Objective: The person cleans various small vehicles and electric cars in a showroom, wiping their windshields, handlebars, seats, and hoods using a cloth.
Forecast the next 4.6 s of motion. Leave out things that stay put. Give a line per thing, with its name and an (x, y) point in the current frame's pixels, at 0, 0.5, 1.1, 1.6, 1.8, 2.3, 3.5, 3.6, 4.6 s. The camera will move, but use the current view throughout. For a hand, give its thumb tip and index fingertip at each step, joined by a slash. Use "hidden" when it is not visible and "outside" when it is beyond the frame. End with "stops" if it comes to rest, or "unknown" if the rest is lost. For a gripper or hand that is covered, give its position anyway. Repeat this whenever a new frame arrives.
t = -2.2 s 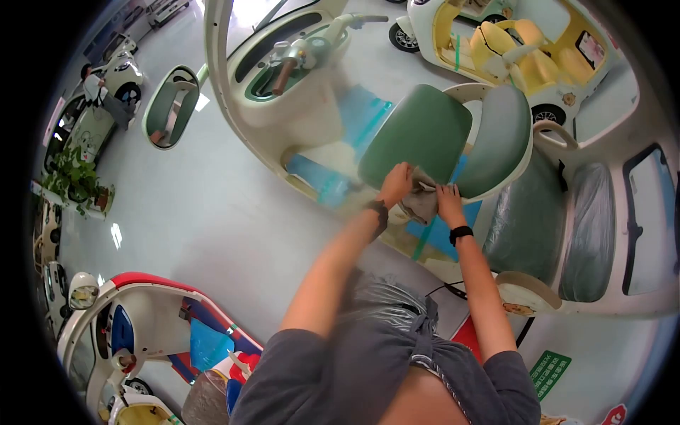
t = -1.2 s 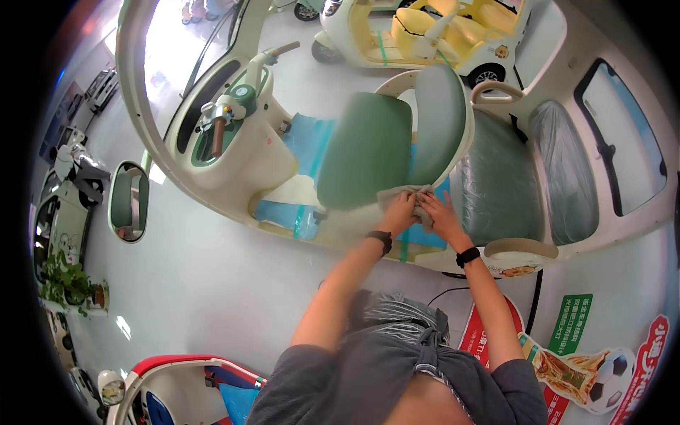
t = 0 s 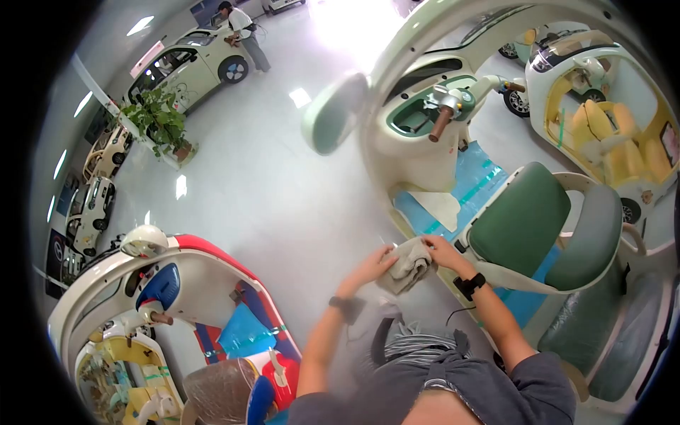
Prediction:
grey-beige cleaning cloth: (406, 266) (353, 175) (328, 101) (337, 86) (321, 104) (331, 162) (330, 81) (327, 97) (194, 224)
left hand: (397, 258)/(393, 248) (330, 186)/(321, 179) (299, 91)/(295, 89) (325, 75)/(323, 64) (304, 96)/(306, 84) (313, 164)/(291, 153) (367, 81)/(364, 61) (364, 106)/(367, 82) (189, 233)/(182, 231)
right hand: (421, 245)/(416, 241) (371, 164)/(372, 154) (343, 98)/(358, 80) (350, 110)/(341, 73) (333, 128)/(324, 95) (332, 181)/(331, 170) (336, 109)/(361, 96) (325, 129)/(349, 113) (200, 236)/(198, 223)

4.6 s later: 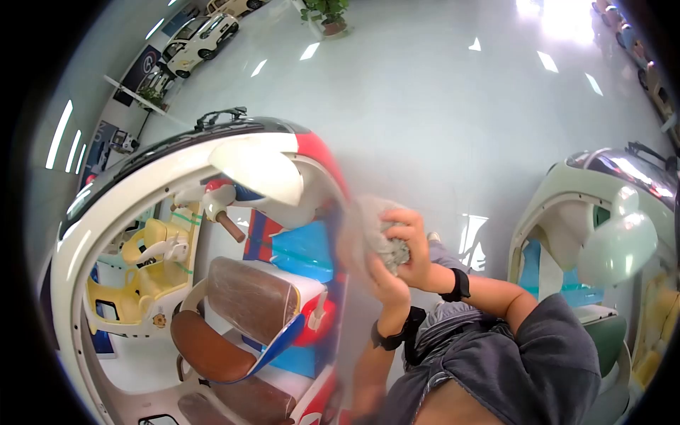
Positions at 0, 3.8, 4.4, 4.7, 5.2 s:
grey-beige cleaning cloth: (380, 232) hidden (644, 165) (615, 181) (601, 168)

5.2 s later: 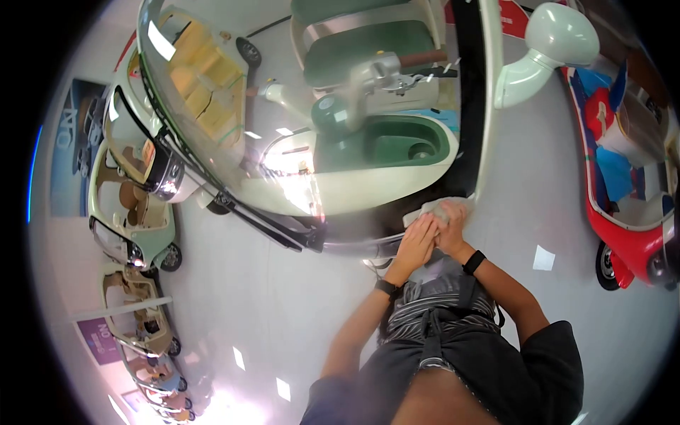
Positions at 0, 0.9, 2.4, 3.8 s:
grey-beige cleaning cloth: (436, 211) (370, 232) (365, 242) (291, 265)
left hand: (432, 239)/(434, 220) (385, 270)/(353, 256) (381, 268)/(355, 253) (292, 347)/(291, 342)
right hand: (431, 224)/(433, 214) (361, 261)/(351, 257) (367, 262)/(347, 250) (290, 253)/(277, 251)

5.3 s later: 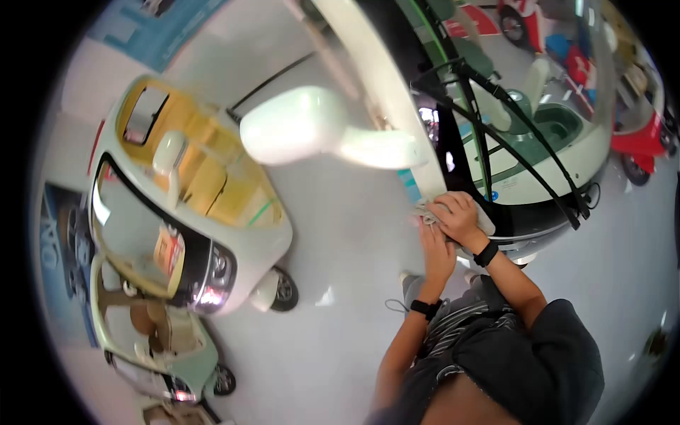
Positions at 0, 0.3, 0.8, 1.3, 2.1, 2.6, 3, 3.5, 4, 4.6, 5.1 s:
grey-beige cleaning cloth: (438, 212) (474, 210) (471, 224) (542, 238) (487, 229) (432, 220) (445, 230) (514, 242) (568, 246) (557, 239) (605, 314)
left hand: (449, 241)/(436, 220) (432, 206)/(430, 188) (480, 254)/(486, 228) (538, 257)/(540, 252) (473, 252)/(477, 246) (423, 239)/(441, 232) (430, 246)/(448, 237) (505, 262)/(517, 249) (552, 269)/(568, 255) (546, 254)/(556, 252) (605, 318)/(608, 316)
right hand: (438, 215)/(433, 205) (427, 189)/(426, 171) (486, 240)/(490, 222) (556, 264)/(566, 246) (486, 252)/(519, 233) (430, 243)/(462, 234) (453, 249)/(474, 236) (519, 260)/(537, 248) (578, 354)/(586, 348) unknown

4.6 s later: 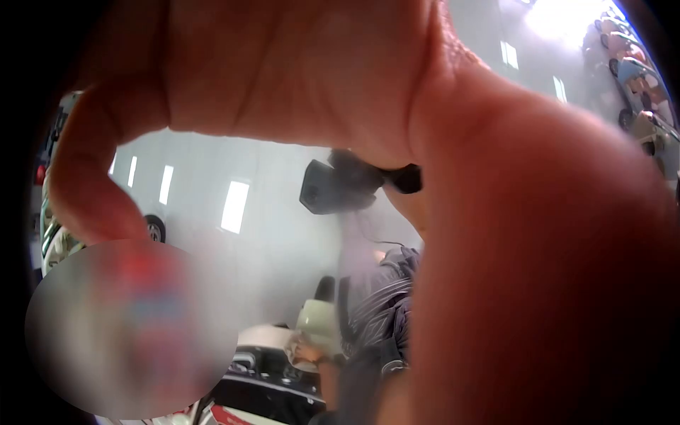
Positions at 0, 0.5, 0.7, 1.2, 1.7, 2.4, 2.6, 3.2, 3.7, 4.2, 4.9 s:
grey-beige cleaning cloth: (296, 348) (254, 235) (246, 157) (231, 115) (227, 31) outside outside outside outside outside outside
left hand: (312, 341)/(300, 333) (255, 230)/(249, 221) (241, 159)/(237, 153) (229, 112)/(224, 102) (228, 29)/(221, 26) outside outside outside outside outside outside
right hand: (247, 301)/(159, 245) (168, 41)/(158, 21) outside unknown

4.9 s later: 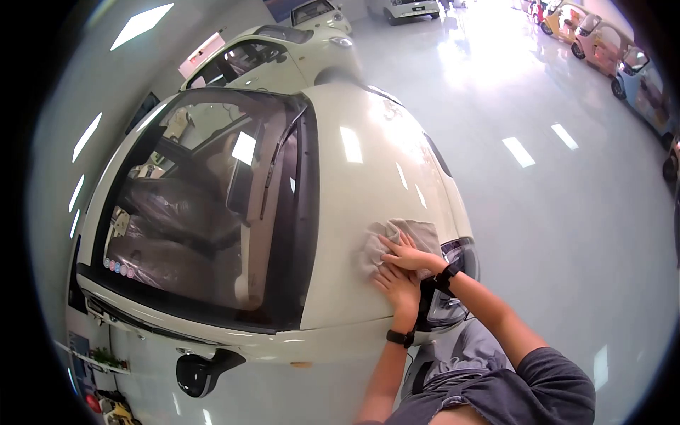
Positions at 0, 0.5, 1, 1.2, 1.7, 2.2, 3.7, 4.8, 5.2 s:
grey-beige cleaning cloth: (399, 244) (413, 242) (434, 249) (422, 233) (377, 178) (350, 119) (324, 82) (399, 119) (396, 116)
left hand: (410, 271)/(386, 263) (431, 267)/(410, 264) (455, 260)/(433, 261) (445, 246)/(426, 247) (401, 178)/(386, 181) (367, 117)/(352, 118) (338, 89)/(326, 88) (410, 126)/(398, 122) (408, 124)/(397, 121)
right hand: (384, 260)/(379, 237) (411, 261)/(398, 239) (441, 266)/(427, 250) (437, 251)/(421, 238) (396, 180)/(380, 171) (354, 128)/(345, 124) (334, 85)/(329, 84) (407, 126)/(402, 121) (403, 122)/(398, 118)

